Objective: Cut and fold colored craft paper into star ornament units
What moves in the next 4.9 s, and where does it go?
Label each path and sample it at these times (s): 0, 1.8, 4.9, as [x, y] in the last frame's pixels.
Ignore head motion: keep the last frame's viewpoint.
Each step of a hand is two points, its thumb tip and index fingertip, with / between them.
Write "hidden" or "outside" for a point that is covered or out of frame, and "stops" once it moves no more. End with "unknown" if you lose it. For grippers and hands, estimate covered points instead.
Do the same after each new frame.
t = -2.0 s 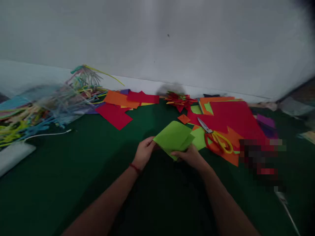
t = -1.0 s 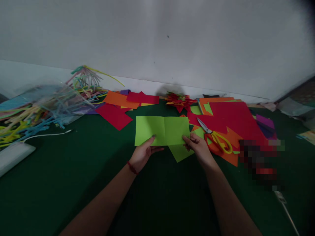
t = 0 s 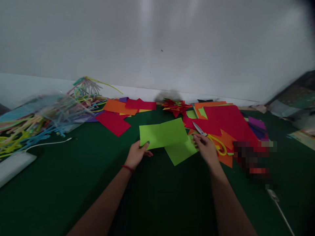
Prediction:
lime green folded paper: [163, 134] [173, 101] [177, 108]
red and yellow scissors: [209, 140] hidden [182, 145]
left hand: [151, 143]/[150, 142] [155, 110]/[157, 118] [159, 114]/[160, 122]

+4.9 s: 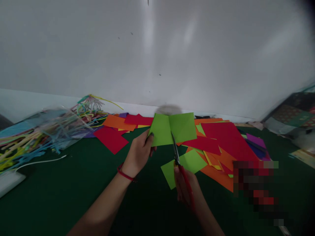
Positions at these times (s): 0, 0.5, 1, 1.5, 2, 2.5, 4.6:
lime green folded paper: [172, 129] [178, 134] [181, 138] [181, 138] [180, 138] [180, 143] [174, 145]
left hand: [155, 135]/[155, 143] [159, 138]/[158, 147] [161, 141]/[159, 151] [162, 141]/[160, 151] [164, 142]/[160, 152] [166, 145]/[165, 155] [167, 145]/[163, 155]

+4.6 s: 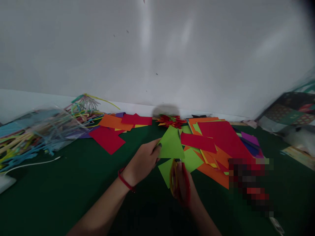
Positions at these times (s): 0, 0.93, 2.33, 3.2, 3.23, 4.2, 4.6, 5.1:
lime green folded paper: [171, 144] [164, 140] [159, 161] [163, 169] [163, 169] [166, 153] [168, 158] [155, 176]
left hand: [164, 144]/[160, 155] [158, 142]/[158, 149] [151, 162]/[149, 153] [150, 172]/[154, 172] [150, 172]/[153, 172] [145, 160]/[144, 162] [146, 165]/[148, 161] unknown

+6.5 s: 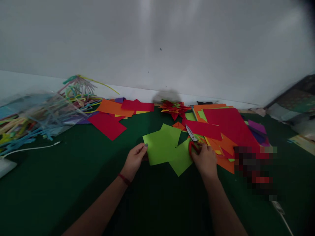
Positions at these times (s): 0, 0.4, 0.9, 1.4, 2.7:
lime green folded paper: [159, 147] [160, 149] [160, 148] [162, 150] [170, 150]
red and yellow scissors: [196, 142] [196, 142] [205, 137] [188, 145] [186, 146]
left hand: [150, 145]/[151, 150] [150, 146]/[153, 149] [150, 146]/[151, 150] [151, 147]/[153, 152] [162, 169]/[161, 142]
right hand: [194, 150]/[198, 143] [195, 149]/[203, 139] [198, 144]/[199, 141] [179, 151]/[180, 145] [175, 153]/[178, 147]

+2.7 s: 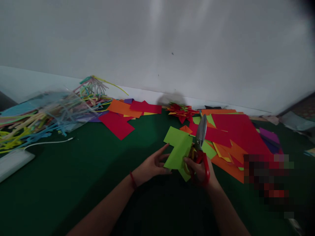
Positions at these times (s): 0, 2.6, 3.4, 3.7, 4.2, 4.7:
lime green folded paper: [179, 153] [176, 114] [182, 118] stops
red and yellow scissors: [199, 151] hidden [190, 155] stops
left hand: [171, 172]/[170, 144] [163, 118]/[160, 126] [168, 124]/[165, 132] stops

